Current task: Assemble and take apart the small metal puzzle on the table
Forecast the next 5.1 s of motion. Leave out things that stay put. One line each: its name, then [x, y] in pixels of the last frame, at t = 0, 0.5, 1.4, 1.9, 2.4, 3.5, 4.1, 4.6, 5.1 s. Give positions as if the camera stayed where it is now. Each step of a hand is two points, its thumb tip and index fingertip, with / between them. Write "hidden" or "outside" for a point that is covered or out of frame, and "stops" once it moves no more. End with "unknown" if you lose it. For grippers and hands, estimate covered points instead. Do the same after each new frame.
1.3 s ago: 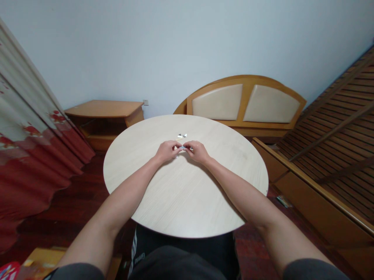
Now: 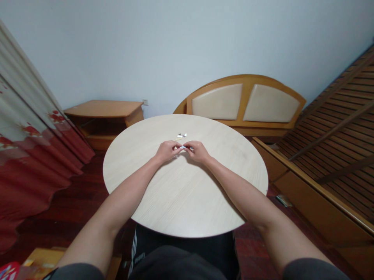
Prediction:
blue-gray clip: [182, 147] [182, 148] [182, 147] [182, 147] [183, 147] [194, 151] [194, 156] stops
left hand: [182, 149]/[182, 149] [182, 149]/[182, 149] [182, 149]/[182, 149] [182, 149]/[182, 149] [182, 149]/[182, 149] [177, 144]/[179, 143] [176, 142]/[178, 142] stops
right hand: [184, 149]/[181, 148] [184, 150]/[182, 149] [184, 149]/[181, 149] [185, 149]/[181, 149] [186, 147]/[183, 150] [195, 151]/[195, 151] [195, 147]/[191, 149] [186, 140]/[183, 139] [186, 142]/[184, 143]

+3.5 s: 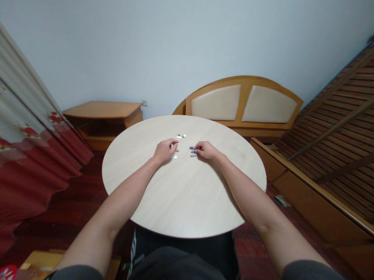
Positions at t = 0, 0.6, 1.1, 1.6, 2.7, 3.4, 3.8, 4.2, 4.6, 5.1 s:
blue-gray clip: [182, 137] [182, 137] [183, 136] [183, 137] [184, 147] [192, 155] [192, 155] [191, 152] [185, 151] [185, 151]
left hand: [176, 145]/[178, 144] [175, 143]/[177, 143] [172, 141]/[174, 142] [172, 142]/[174, 143] [182, 150]/[183, 150] [180, 149]/[180, 149] [180, 150]/[181, 150] [181, 150]/[181, 150] [183, 152]/[184, 152] [183, 152]/[182, 153]
right hand: [195, 151]/[194, 152] [194, 147]/[190, 150] [185, 140]/[182, 140] [186, 143]/[183, 144] [183, 148]/[183, 147] [194, 160]/[190, 157] [194, 160]/[191, 158] [191, 154]/[190, 154] [185, 152]/[184, 153] [185, 151]/[184, 153]

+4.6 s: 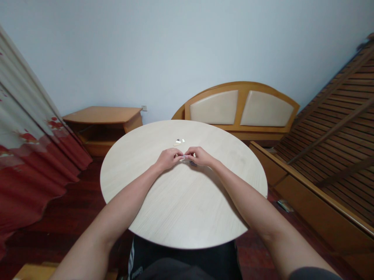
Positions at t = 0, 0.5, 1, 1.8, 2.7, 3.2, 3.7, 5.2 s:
blue-gray clip: [184, 156] [184, 157] [192, 161] [194, 163] [194, 163] [194, 163] [194, 163] hidden
white clip: [183, 140] [183, 140] [183, 140] [183, 140] [183, 141] [203, 148] [203, 150] [180, 152]
left hand: [183, 157]/[183, 158] [183, 158]/[182, 158] [179, 154]/[179, 154] [175, 149]/[176, 151] [172, 147]/[172, 149] [171, 147]/[172, 149] [171, 148]/[172, 150] [178, 153]/[178, 155]
right hand: [185, 157]/[184, 159] [185, 156]/[183, 158] [195, 162]/[194, 162] [193, 155]/[191, 157] [185, 148]/[183, 147] [203, 149]/[202, 150] [205, 150]/[204, 151] [183, 153]/[181, 154]

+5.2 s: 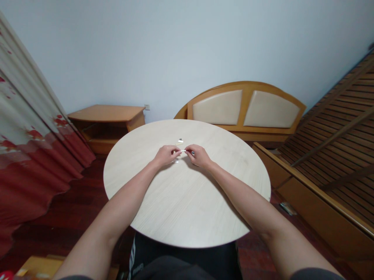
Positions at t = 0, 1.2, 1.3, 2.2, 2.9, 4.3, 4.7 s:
white clip: [183, 151] [183, 152] [183, 152] [180, 152] [171, 160] stops
white clip: [181, 142] [181, 142] [181, 142] [181, 142] [181, 142] [189, 142] [206, 150]
left hand: [180, 153]/[180, 154] [182, 154]/[180, 155] [181, 155]/[180, 155] [182, 154]/[180, 154] [170, 162]/[170, 161] [171, 153]/[172, 155] [170, 152]/[171, 154]
right hand: [186, 153]/[183, 154] [185, 154]/[183, 154] [185, 153]/[183, 154] [185, 153]/[183, 154] [186, 152]/[186, 154] [193, 144]/[190, 142] [206, 150]/[206, 150]

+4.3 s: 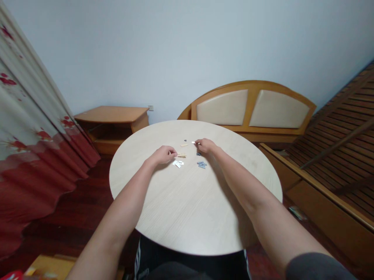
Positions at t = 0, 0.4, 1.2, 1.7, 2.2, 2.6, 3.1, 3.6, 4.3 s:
white clip: [194, 143] [212, 151] [189, 155] stops
left hand: [176, 155]/[177, 157] [176, 154]/[176, 156] [189, 158]/[187, 159] [189, 156]/[185, 160] [188, 156]/[185, 159] [187, 153]/[186, 158] stops
right hand: [198, 146]/[195, 144] [212, 151]/[211, 152] [189, 156]/[188, 156] [192, 159]/[186, 157] [189, 155]/[189, 157] [190, 153]/[189, 155] [190, 154]/[188, 154] [189, 154]/[188, 156] [189, 155]/[190, 157]

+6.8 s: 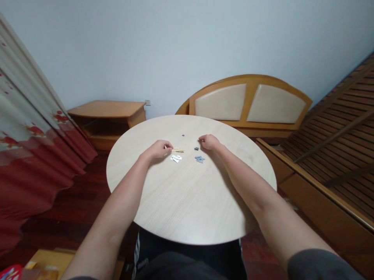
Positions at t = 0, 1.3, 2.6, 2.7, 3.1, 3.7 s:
beige clip: [199, 140] [185, 148] [185, 146] [185, 146] [180, 151] [181, 150]
left hand: [171, 150]/[173, 151] [185, 149]/[184, 152] [183, 147]/[184, 146] [183, 148]/[183, 148] [177, 146]/[177, 147] [173, 152]/[173, 150]
right hand: [202, 144]/[198, 142] [187, 150]/[185, 150] [188, 148]/[184, 149] [188, 149]/[183, 149] [184, 152]/[182, 153] [185, 151]/[183, 153]

